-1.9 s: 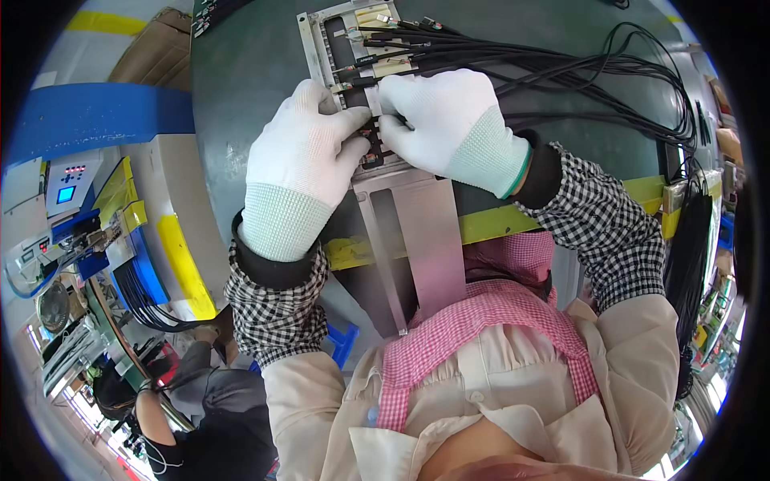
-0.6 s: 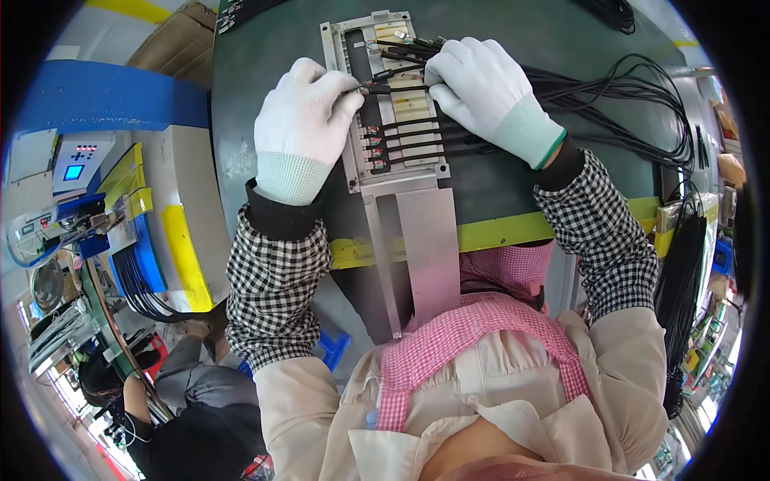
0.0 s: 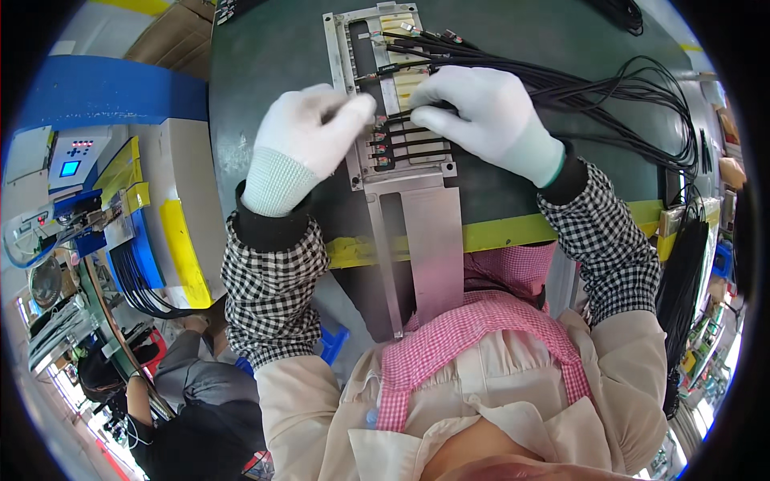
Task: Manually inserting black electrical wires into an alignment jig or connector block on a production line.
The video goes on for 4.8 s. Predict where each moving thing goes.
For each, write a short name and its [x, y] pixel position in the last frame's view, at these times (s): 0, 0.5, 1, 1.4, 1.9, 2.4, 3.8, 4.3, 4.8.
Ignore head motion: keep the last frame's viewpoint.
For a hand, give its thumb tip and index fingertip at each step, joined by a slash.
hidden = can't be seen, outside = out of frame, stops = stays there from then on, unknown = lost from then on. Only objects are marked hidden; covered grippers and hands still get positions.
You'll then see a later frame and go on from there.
black cable with metal connector: [402, 114] [394, 106] [410, 104] stops
black cable with metal connector: hidden hidden hidden hidden [424, 86] [411, 99] stops
left hand: [365, 103]/[351, 117] [343, 94]/[337, 97] [367, 117]/[387, 100] [368, 129]/[381, 110] [400, 101]/[390, 96] [362, 99]/[352, 129] [362, 105]/[378, 94] [363, 93]/[367, 80] [358, 91]/[357, 88]
right hand: [427, 116]/[419, 93] [420, 101]/[417, 91] [444, 107]/[432, 90] [465, 115]/[450, 97] [440, 85]/[431, 68] [442, 96]/[433, 80] [434, 90]/[436, 81] [457, 108]/[435, 86] [423, 91]/[415, 73]

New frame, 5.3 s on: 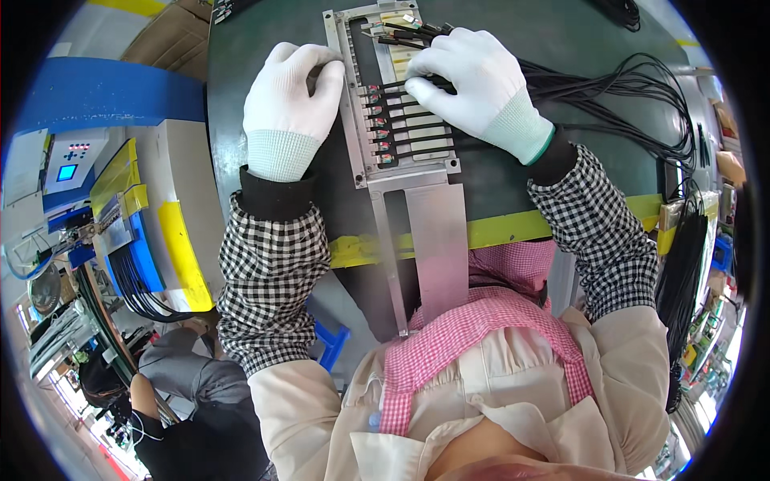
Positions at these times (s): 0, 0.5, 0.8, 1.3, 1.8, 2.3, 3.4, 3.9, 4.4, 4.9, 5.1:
black cable with metal connector: hidden hidden hidden hidden [412, 47] [398, 60] [393, 66] [387, 76] [396, 70] stops
left hand: [332, 68]/[334, 63] [336, 71]/[339, 65] [329, 76]/[344, 62] [345, 98]/[372, 81] [354, 98]/[374, 84] [352, 66]/[351, 56] [326, 61]/[322, 62] [332, 67]/[344, 54] [338, 92]/[367, 68] [349, 93]/[375, 71] [348, 92]/[374, 71]
right hand: [415, 82]/[413, 75] [419, 75]/[422, 76] [415, 75]/[416, 72] [429, 84]/[417, 72] [441, 54]/[435, 41] [414, 60]/[412, 39] [413, 62]/[412, 57] [400, 57]/[404, 52] [442, 66]/[421, 55] [459, 52]/[448, 40] [454, 55]/[448, 44]

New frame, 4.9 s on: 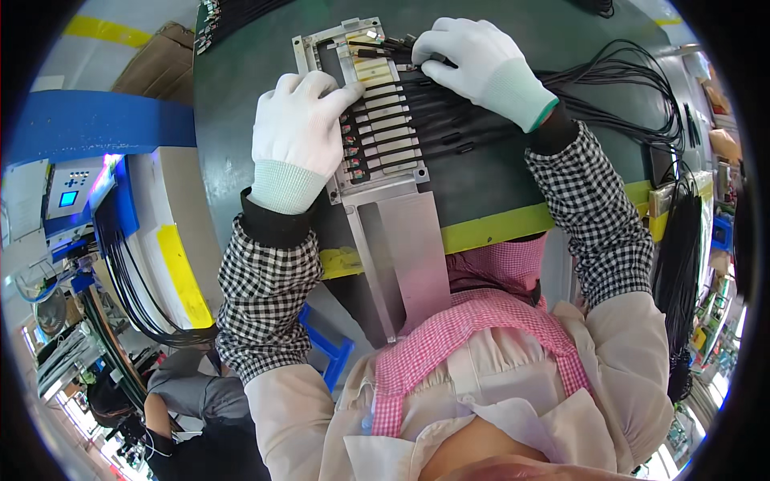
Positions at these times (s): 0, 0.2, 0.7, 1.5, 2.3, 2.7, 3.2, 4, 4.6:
black cable with metal connector: [422, 67] [421, 66] [429, 57] [358, 66] [360, 78] [360, 78] [373, 79] stops
black cable with metal connector: hidden hidden hidden hidden hidden hidden [430, 32] [368, 60] [375, 64]
left hand: [330, 111]/[354, 86] [330, 110]/[353, 87] [337, 104]/[352, 85] [321, 93]/[320, 91] [311, 96]/[310, 80] [328, 103]/[342, 78] [324, 105]/[346, 78] [301, 73]/[309, 86] [306, 83]/[307, 76]
right hand: [434, 59]/[423, 49] [430, 63]/[424, 53] [454, 62]/[454, 49] [388, 76]/[383, 60] [387, 69]/[382, 56] [394, 77]/[377, 64] [432, 35]/[437, 28] [386, 62]/[378, 44] [391, 57]/[385, 45]

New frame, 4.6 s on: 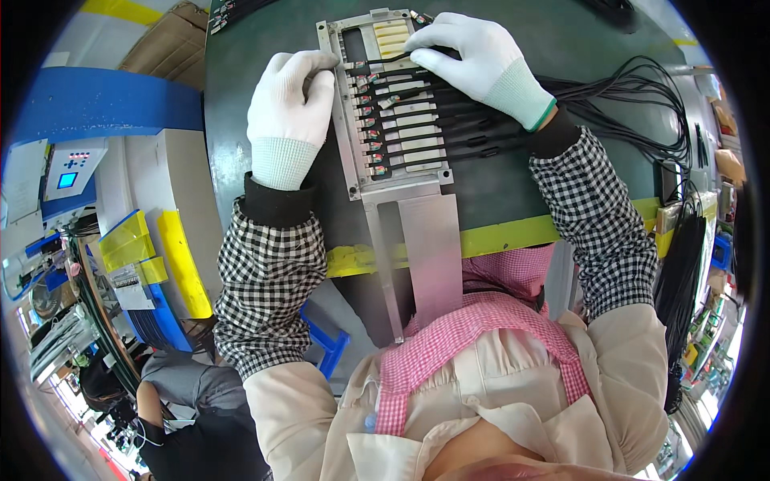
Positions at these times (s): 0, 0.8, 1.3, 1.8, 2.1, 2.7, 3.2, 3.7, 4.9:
black cable with metal connector: hidden hidden hidden hidden [399, 68] [394, 54] [397, 47] [398, 56] hidden
black cable with metal connector: [408, 94] [408, 94] [408, 94] [408, 94] [408, 94] [408, 94] [408, 94] [408, 94] [398, 80]
left hand: [326, 72]/[327, 65] [329, 83]/[337, 69] [349, 89]/[374, 62] [354, 87]/[372, 58] [359, 73]/[358, 58] [324, 69]/[333, 49] [330, 70]/[339, 51] [338, 82]/[363, 57] [379, 95]/[373, 82]
right hand: [415, 54]/[408, 40] [413, 54]/[413, 48] [413, 60]/[404, 55] [427, 57]/[411, 46] [402, 76]/[391, 52] [407, 52]/[403, 48] [413, 50]/[415, 46] [415, 55]/[406, 48] [412, 74]/[383, 49]

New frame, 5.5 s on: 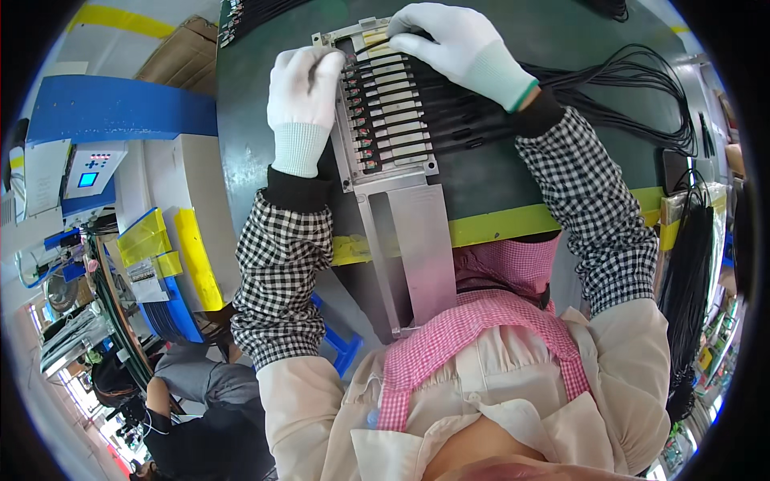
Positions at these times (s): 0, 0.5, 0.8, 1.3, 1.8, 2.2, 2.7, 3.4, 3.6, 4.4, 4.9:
black cable with metal connector: [377, 46] [383, 47] [379, 45] [375, 48] [387, 48] stops
black cable with metal connector: hidden hidden hidden hidden [422, 25] [433, 29] [437, 24] [389, 33] [389, 38] [391, 59] [378, 32]
left hand: [336, 65]/[336, 56] [337, 65]/[340, 52] [334, 65]/[339, 52] [336, 67]/[344, 44] [348, 77]/[370, 46] [360, 70]/[376, 44] [360, 60]/[364, 41] [368, 42]/[365, 38] [362, 45]/[364, 46] [370, 63]/[361, 68] [329, 45]/[327, 50]
right hand: [393, 45]/[388, 38] [396, 36]/[404, 32] [393, 35]/[404, 31] [398, 41]/[403, 31] [432, 59]/[420, 42] [442, 20]/[450, 15] [442, 26]/[453, 21] [384, 25]/[386, 6] [376, 56]/[349, 25] [404, 63]/[390, 56] [400, 39]/[394, 32]

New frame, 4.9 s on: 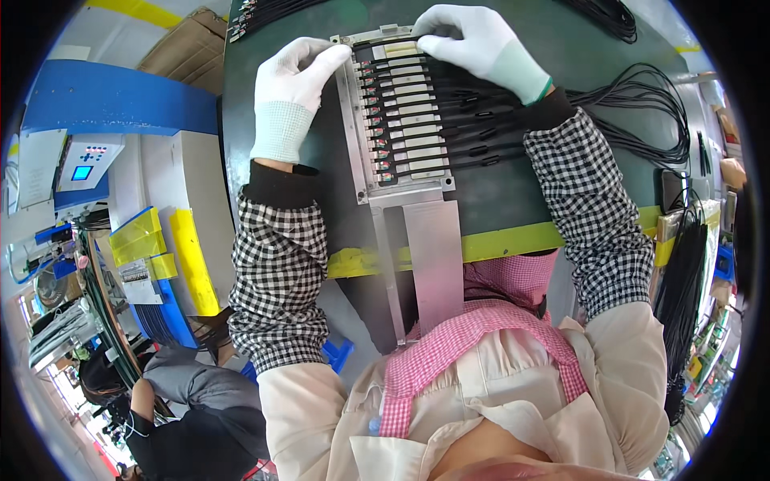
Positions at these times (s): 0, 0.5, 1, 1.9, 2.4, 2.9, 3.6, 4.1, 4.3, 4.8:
black cable with metal connector: [392, 41] [391, 45] [395, 43] [412, 47] [428, 49] hidden hidden hidden hidden hidden
black cable with metal connector: hidden hidden hidden hidden [453, 24] [382, 37] [391, 39] [391, 38] [385, 41] [384, 38]
left hand: [343, 50]/[339, 54] [342, 62]/[346, 58] [343, 62]/[346, 59] [367, 69]/[387, 48] [389, 69]/[402, 46] [361, 39]/[361, 38] [332, 52]/[333, 44] [339, 58]/[344, 38] [347, 59]/[361, 37] [345, 64]/[352, 47]
right hand: [413, 49]/[406, 41] [408, 48]/[401, 42] [406, 44]/[400, 37] [432, 52]/[419, 39] [448, 21]/[462, 19] [388, 43]/[382, 36] [411, 35]/[409, 29] [408, 40]/[409, 32] [404, 36]/[398, 27] [418, 53]/[392, 37]

